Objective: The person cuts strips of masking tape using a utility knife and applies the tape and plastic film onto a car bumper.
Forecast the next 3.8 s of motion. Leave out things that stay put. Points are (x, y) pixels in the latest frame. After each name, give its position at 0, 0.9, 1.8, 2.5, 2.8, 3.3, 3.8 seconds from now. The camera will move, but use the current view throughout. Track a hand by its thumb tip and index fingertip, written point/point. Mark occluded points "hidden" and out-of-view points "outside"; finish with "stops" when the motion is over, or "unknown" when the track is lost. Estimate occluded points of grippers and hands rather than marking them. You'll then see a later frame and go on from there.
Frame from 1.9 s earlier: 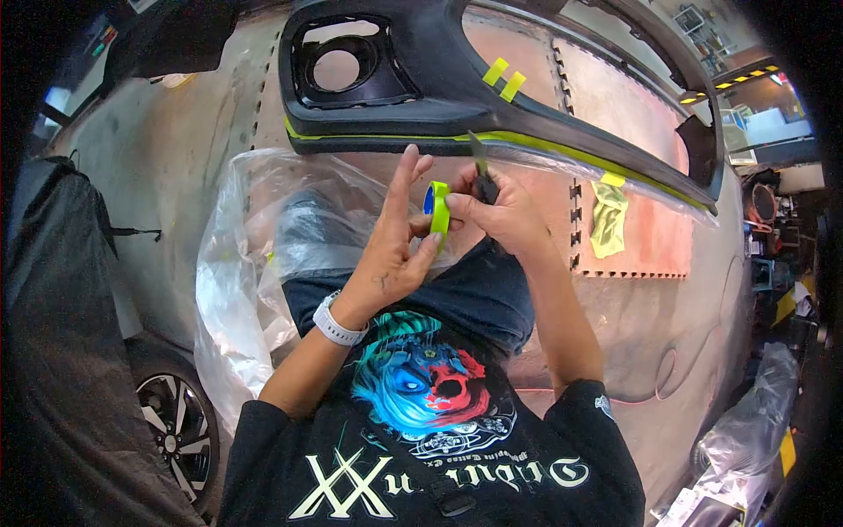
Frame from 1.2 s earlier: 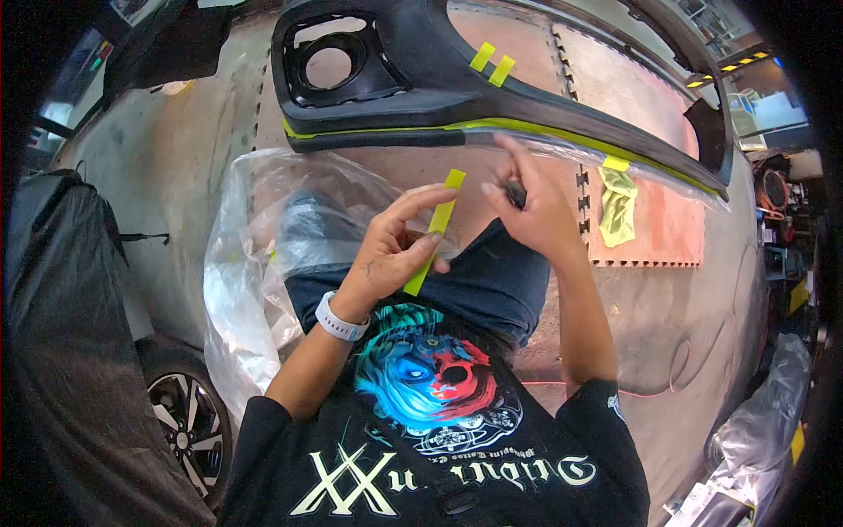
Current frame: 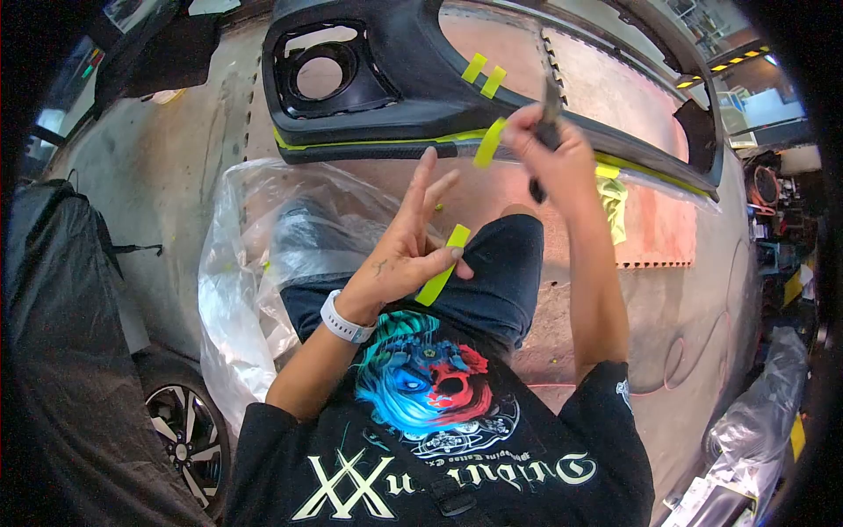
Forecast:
yellow-green masking tape roll: (441, 267) (435, 228) (424, 284) (438, 271) (429, 276) (438, 233) (452, 231)
black utility knife: (545, 136) (479, 201) (484, 239) (570, 147) (562, 94) (543, 163) (514, 193)
yellow-green tape strip: (490, 141) (518, 93) stops
yellow-green tape strip: hidden hidden (446, 211) (520, 145) (541, 97) stops
left hand: (459, 253)/(429, 155) (441, 248)/(413, 160) (443, 260)/(453, 206) (446, 255)/(436, 173) (433, 263)/(425, 188) (441, 245)/(407, 162) (446, 251)/(453, 206)
right hand: (507, 137)/(513, 132) (447, 217)/(456, 200) (476, 240)/(477, 205) (529, 143)/(535, 141) (541, 105)/(545, 78) (507, 161)/(513, 146) (479, 204)/(487, 202)

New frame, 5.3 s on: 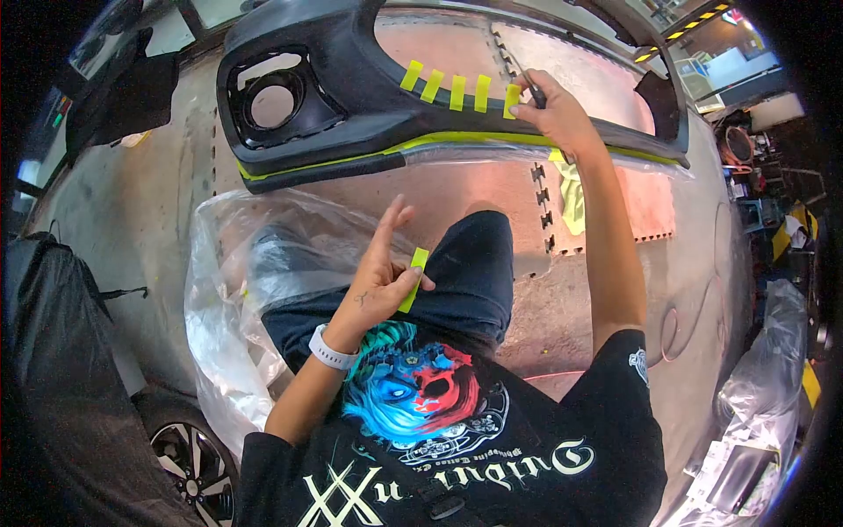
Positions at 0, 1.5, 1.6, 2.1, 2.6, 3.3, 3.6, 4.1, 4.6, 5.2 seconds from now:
yellow-green masking tape roll: (412, 281) (394, 291) (395, 292) (398, 290) (426, 297) (418, 257) (412, 257) (408, 278) (406, 287) (418, 280)
black utility knife: (535, 92) (463, 208) (466, 221) (486, 225) (567, 109) (494, 190) (456, 217) (474, 197) (456, 243) (481, 193)
yellow-green tape strip: hidden (413, 220) (408, 221) (413, 216) (534, 109) (522, 102) stops
yellow-green tape strip: hidden hidden hidden hidden hidden hidden hidden (425, 228) (425, 221) (442, 216)
left hand: (417, 272)/(398, 199) (410, 260)/(418, 215) (404, 263)/(413, 216) (415, 268)/(398, 192) (436, 283)/(414, 209) (417, 261)/(385, 186) (416, 265)/(389, 192) (417, 268)/(433, 223) (422, 268)/(410, 197) (432, 268)/(411, 180)
right hand: (511, 110)/(513, 87) (435, 210)/(432, 190) (450, 211)/(451, 175) (469, 236)/(471, 210) (538, 112)/(543, 96) (459, 196)/(465, 178) (425, 229)/(427, 223) (439, 211)/(444, 212) (456, 247)/(452, 218) (455, 200)/(459, 193)

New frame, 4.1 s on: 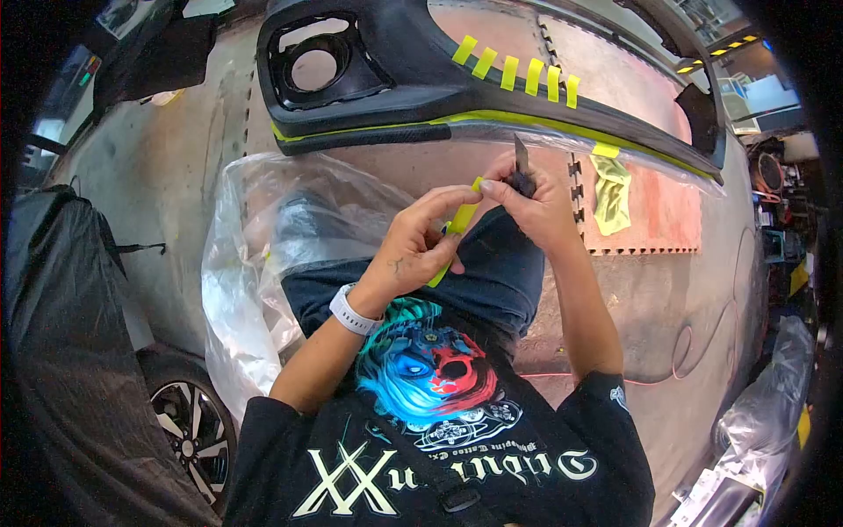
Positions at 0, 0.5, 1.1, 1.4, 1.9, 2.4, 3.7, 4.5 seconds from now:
yellow-green masking tape roll: (447, 250) (442, 261) (458, 253) (450, 244) (451, 225) (451, 196) (466, 240) (470, 240)
black utility knife: (522, 177) (495, 223) (531, 172) (626, 98) (617, 88) (497, 168) (531, 179) (621, 102)
yellow-green tape strip: (469, 202) (469, 195) (489, 190) (598, 100) (589, 95) stops
yellow-green tape strip: hidden hidden hidden hidden hidden hidden (485, 188) (604, 105)
left hand: (456, 241)/(478, 197) (461, 242)/(456, 168) (473, 243)/(460, 151) (455, 236)/(434, 156) (454, 233)/(433, 149) (454, 220)/(435, 136) (485, 229)/(464, 145) (468, 237)/(460, 166)
right hand: (486, 186)/(489, 187) (495, 228)/(493, 197) (504, 176)/(509, 169) (606, 108)/(611, 88) (604, 93)/(615, 49) (464, 181)/(465, 171) (499, 185)/(508, 167) (609, 113)/(609, 87)

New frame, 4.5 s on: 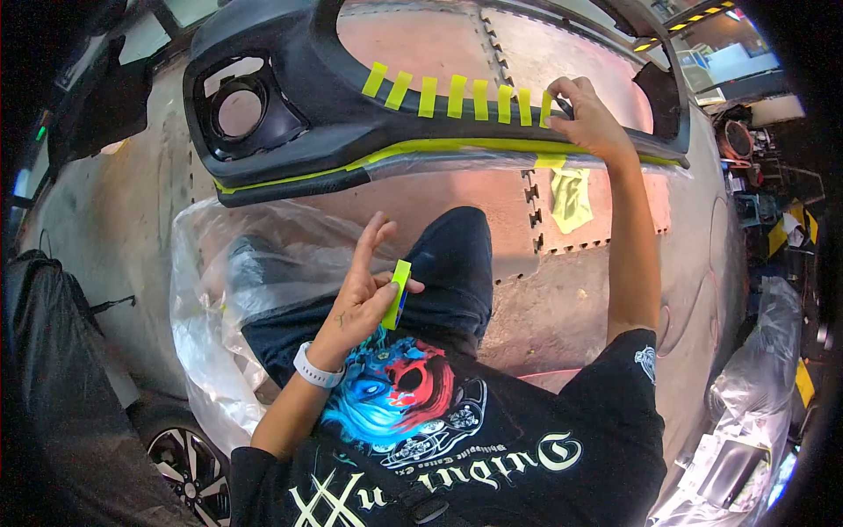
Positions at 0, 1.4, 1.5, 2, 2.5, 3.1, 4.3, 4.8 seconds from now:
yellow-green masking tape roll: (396, 295) (385, 299) (385, 299) (390, 305) (382, 296) (359, 269) (423, 214) (423, 214)
black utility knife: (564, 105) (429, 254) (419, 265) (445, 234) (360, 36) (402, 98) (431, 215) (431, 215)
clear plastic film: (234, 296) (234, 296) (234, 296) (234, 296) (234, 296) (234, 296) (256, 283) (248, 309)
yellow-green tape strip: hidden (367, 250) (369, 249) (392, 252) (346, 73) (351, 66) stops
left hand: (394, 292)/(379, 215) (364, 299)/(366, 244) (367, 297)/(363, 234) (384, 301)/(355, 209) (350, 295)/(309, 215) (278, 275)/(236, 221) (254, 318)/(257, 298) (248, 347)/(209, 275)
right hand: (550, 121)/(549, 90) (414, 244)/(406, 188) (415, 267)/(404, 218) (408, 246)/(418, 218) (345, 70)/(360, 45) (348, 121)/(365, 68) (374, 273)/(373, 283) (307, 288)/(294, 283)

